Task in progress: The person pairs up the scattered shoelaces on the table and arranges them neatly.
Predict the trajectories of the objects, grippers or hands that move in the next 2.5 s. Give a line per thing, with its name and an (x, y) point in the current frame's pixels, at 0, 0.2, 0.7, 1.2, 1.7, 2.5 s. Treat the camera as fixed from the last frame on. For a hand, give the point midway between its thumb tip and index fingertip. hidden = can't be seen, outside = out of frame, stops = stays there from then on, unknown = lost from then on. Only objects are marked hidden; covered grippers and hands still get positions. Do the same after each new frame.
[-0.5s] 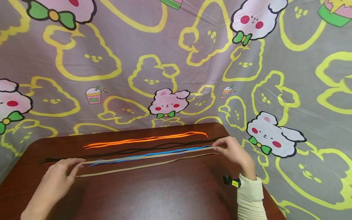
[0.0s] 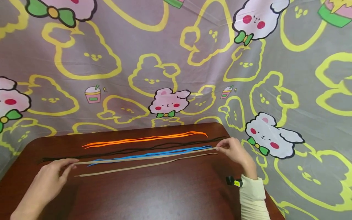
beige shoelace: (146, 157) (146, 159) (146, 162) (146, 165) (147, 169) hidden
left hand: (75, 165) (74, 167) (73, 170) (74, 174) (76, 180) unknown
right hand: (217, 150) (217, 152) (219, 156) (219, 157) (217, 159) unknown

